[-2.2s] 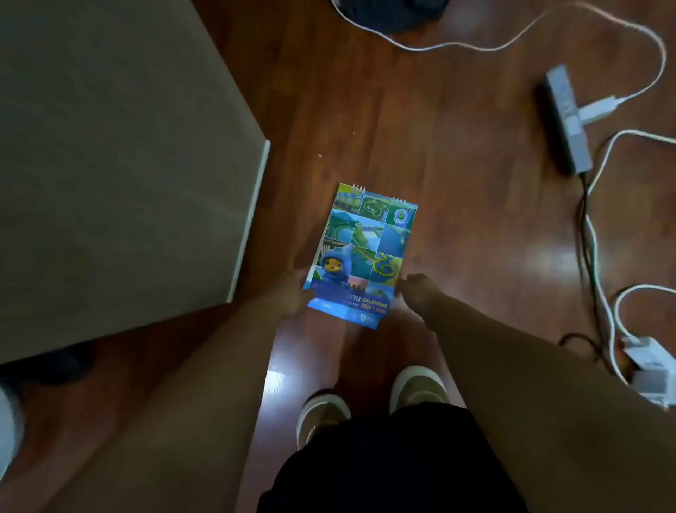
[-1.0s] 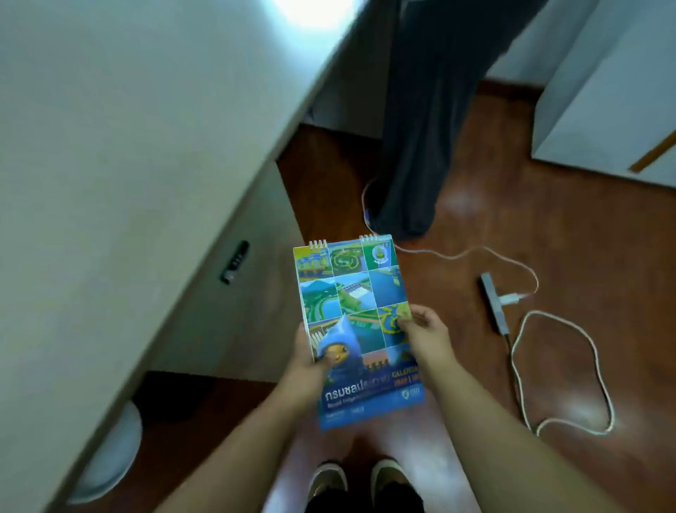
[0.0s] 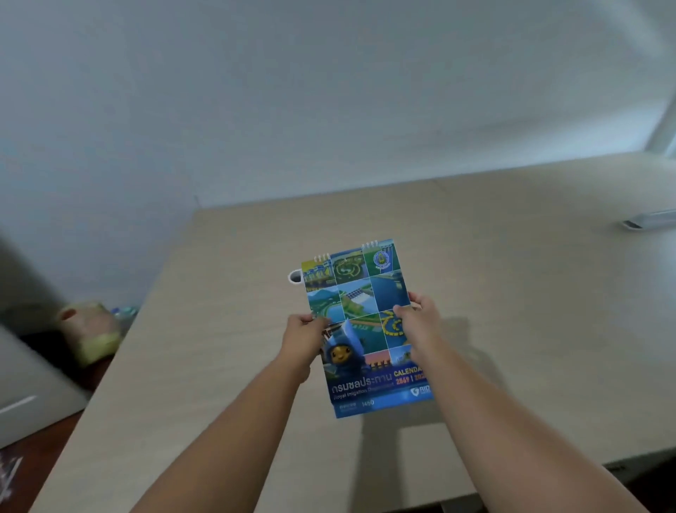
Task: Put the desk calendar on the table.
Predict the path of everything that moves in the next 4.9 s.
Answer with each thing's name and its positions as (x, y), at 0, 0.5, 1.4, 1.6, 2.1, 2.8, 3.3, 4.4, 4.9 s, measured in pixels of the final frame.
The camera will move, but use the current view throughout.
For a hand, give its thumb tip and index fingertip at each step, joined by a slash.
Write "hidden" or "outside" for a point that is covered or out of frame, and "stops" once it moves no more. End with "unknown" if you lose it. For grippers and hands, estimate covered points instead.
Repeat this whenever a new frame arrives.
blue spiral-bound desk calendar: (364, 326) (357, 309) (369, 314) (373, 317) (368, 314) (347, 275) (336, 275) (337, 287) (342, 288)
left hand: (328, 320)/(317, 322) (324, 303)/(311, 312) (334, 307)/(325, 315) (338, 309)/(331, 319) (331, 305)/(330, 311) (313, 269)/(319, 262) (305, 258)/(311, 258) (317, 315)/(308, 299) (325, 330)/(322, 304)
right hand: (397, 308)/(406, 295) (381, 281)/(391, 282) (398, 289)/(401, 288) (399, 292)/(402, 288) (395, 285)/(395, 279) (355, 249)/(367, 238) (342, 253)/(353, 239) (360, 304)/(364, 285) (365, 318)/(383, 289)

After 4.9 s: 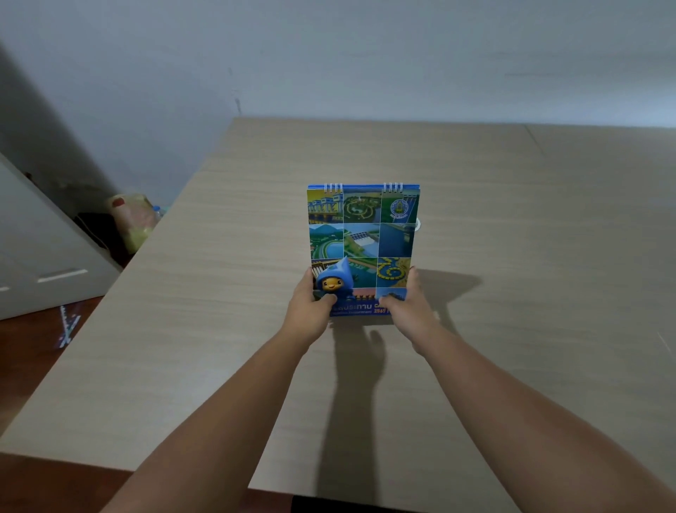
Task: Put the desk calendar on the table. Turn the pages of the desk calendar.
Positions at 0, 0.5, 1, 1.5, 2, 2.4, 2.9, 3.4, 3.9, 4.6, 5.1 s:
blue spiral-bound desk calendar: (362, 255) (367, 253) (357, 244) (357, 253) (365, 265) (357, 252) (358, 255) (362, 271) (360, 255) (358, 258) (359, 239)
left hand: (330, 300)/(333, 269) (299, 256)/(301, 233) (301, 153)/(295, 153) (333, 268)/(327, 241) (307, 240)/(301, 221) (300, 212)/(291, 198) (339, 259)/(316, 230) (307, 239)/(327, 227) (304, 137)/(309, 139) (307, 192)/(318, 226) (312, 174)/(316, 194)
right hand: (382, 296)/(413, 266) (426, 248)/(431, 240) (412, 104)/(416, 92) (374, 247)/(388, 222) (407, 228)/(425, 201) (407, 147)/(410, 132) (377, 250)/(399, 221) (413, 250)/(397, 246) (424, 101)/(423, 100) (399, 189)/(403, 209) (396, 167)/(402, 183)

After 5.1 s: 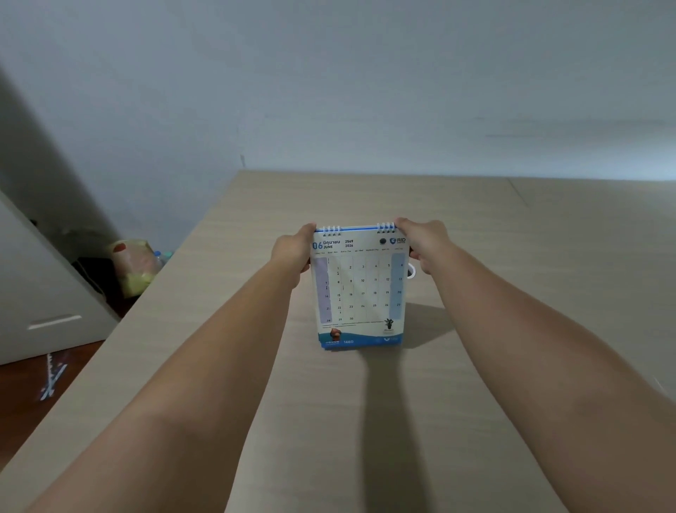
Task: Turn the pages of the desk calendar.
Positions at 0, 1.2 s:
blue spiral-bound desk calendar: (360, 288) (373, 261)
left hand: (314, 225)/(318, 244) (332, 198)/(345, 223)
right hand: (394, 219)/(401, 234) (412, 200)/(405, 229)

